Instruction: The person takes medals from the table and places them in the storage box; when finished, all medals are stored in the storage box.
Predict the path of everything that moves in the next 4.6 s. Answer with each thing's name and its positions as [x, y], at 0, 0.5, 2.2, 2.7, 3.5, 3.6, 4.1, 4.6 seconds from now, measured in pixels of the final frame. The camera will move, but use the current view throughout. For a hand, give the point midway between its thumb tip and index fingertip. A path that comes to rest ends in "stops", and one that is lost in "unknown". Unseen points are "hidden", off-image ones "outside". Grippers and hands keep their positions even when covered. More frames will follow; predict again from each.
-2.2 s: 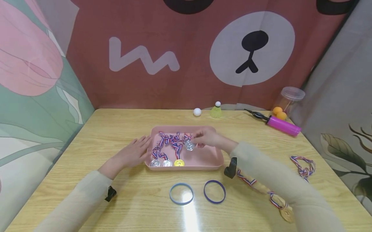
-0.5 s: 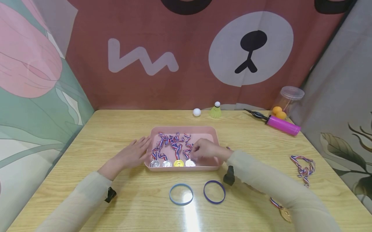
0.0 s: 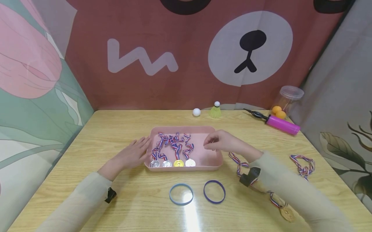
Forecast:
silver medal with striped ribbon: [304, 173] hidden [297, 186] [291, 179] [290, 139] [290, 134] [275, 115] [238, 105]
right hand: [207, 147] [249, 148] [302, 185] [299, 176] [296, 132] [295, 126] [279, 106] [240, 94]

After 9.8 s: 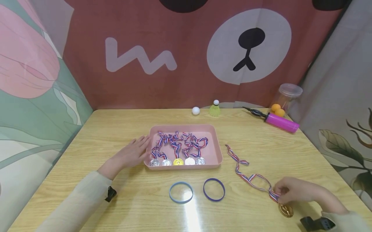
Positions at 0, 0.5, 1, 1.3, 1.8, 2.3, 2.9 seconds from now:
bronze medal with striped ribbon: [285, 209] [281, 186] [277, 173] [271, 169] [270, 152] [264, 127] hidden
right hand: [283, 201] [279, 178] [273, 162] [271, 162] [267, 143] [265, 121] unknown

